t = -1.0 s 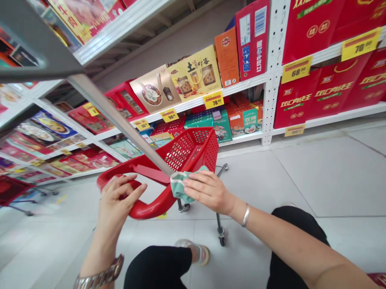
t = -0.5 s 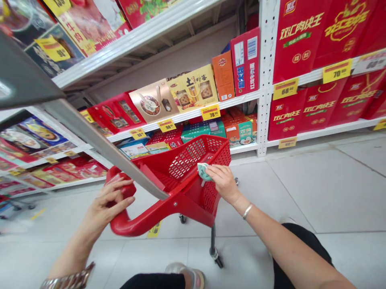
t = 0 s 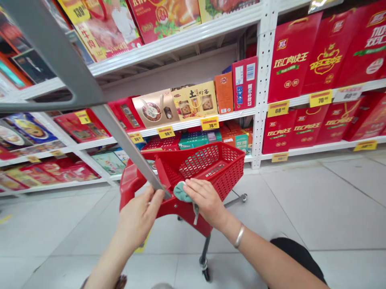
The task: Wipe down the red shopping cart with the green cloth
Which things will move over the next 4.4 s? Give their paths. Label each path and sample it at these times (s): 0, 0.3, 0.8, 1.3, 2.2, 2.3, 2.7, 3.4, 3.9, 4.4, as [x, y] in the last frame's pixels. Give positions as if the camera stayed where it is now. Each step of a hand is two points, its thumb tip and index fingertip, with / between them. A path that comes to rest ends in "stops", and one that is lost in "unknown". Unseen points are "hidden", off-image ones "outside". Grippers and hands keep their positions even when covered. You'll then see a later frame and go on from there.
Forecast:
red shopping cart: [189, 185] [193, 184] [187, 199] [176, 225] [182, 236] [180, 238] [177, 244] [167, 249] [173, 243] [174, 242]
green cloth: [183, 193] [209, 179] [218, 184] [186, 212] [220, 195] [193, 205] [167, 239] [238, 210] [131, 256] [209, 256]
right hand: [192, 196]/[181, 189] [217, 180]/[205, 175] [223, 176]/[211, 166] [197, 215]/[179, 209] [229, 197]/[212, 189] [209, 208]/[188, 201] [182, 243]/[165, 244] [253, 214]/[230, 203] [148, 259]/[129, 261] [224, 264]/[207, 266]

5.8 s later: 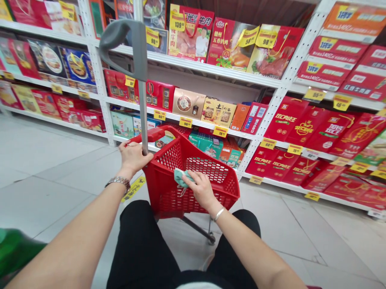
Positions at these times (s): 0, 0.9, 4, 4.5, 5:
red shopping cart: [187, 175] [184, 177] [197, 172] [193, 173] [192, 175]
green cloth: [182, 178] [209, 177] [214, 201] [177, 203] [218, 201]
left hand: [152, 154]/[146, 156] [152, 152]/[149, 153] [182, 188]/[184, 177] [171, 184]/[175, 178] [170, 185]/[174, 178]
right hand: [191, 183]/[181, 178] [220, 183]/[209, 172] [223, 201]/[210, 197] [184, 206]/[176, 200] [228, 203]/[217, 196]

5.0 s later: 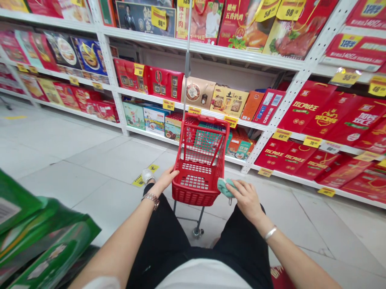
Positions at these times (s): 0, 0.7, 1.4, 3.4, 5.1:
green cloth: [225, 188] [190, 193] [195, 188] [195, 178] [219, 166]
left hand: [179, 171]/[183, 165] [178, 171]/[181, 167] [180, 172]/[182, 166] [174, 178]/[165, 170] [156, 179]/[156, 171]
right hand: [235, 191]/[223, 184] [198, 199]/[190, 196] [205, 191]/[194, 185] [201, 181]/[193, 176] [226, 169]/[218, 164]

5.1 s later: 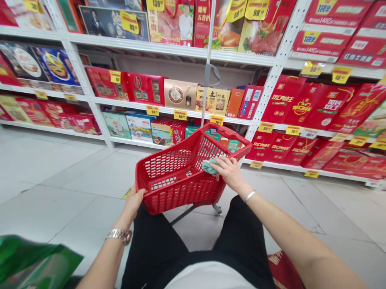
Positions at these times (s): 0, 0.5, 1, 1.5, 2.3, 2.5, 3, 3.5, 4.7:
green cloth: [210, 167] [239, 146] [159, 190] [206, 171] [212, 189] [226, 177] [236, 153] [158, 191] [196, 167]
right hand: [217, 168]/[208, 165] [248, 151]/[239, 143] [165, 193]/[157, 191] [214, 174]/[206, 174] [219, 191]/[212, 193] [231, 181]/[222, 182] [244, 157]/[235, 153] [161, 193]/[155, 192] [203, 167]/[194, 164]

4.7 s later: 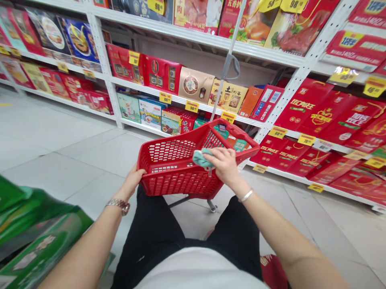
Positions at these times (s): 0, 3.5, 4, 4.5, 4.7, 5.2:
red shopping cart: [190, 163] hidden [196, 156] [201, 154] [202, 153] [199, 154]
green cloth: [203, 158] [235, 152] [204, 160] [209, 169] [213, 169] [227, 160]
right hand: [210, 159]/[201, 155] [242, 156]/[235, 152] [211, 162]/[203, 158] [220, 168]/[208, 166] [228, 168]/[213, 165] [241, 162]/[227, 157]

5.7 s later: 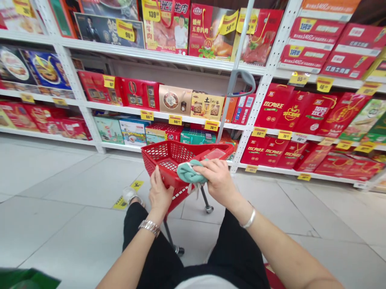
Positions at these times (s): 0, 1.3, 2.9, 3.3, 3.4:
red shopping cart: [181, 166] [177, 169] hidden [176, 177] [180, 175]
green cloth: [191, 173] [137, 187] [179, 179] [223, 164] [228, 162]
left hand: [169, 185]/[157, 166] [154, 173]/[150, 165] unknown
right hand: [203, 173]/[191, 170] [143, 189]/[135, 187] [187, 180]/[180, 177] [234, 168]/[224, 162] [237, 166]/[227, 159]

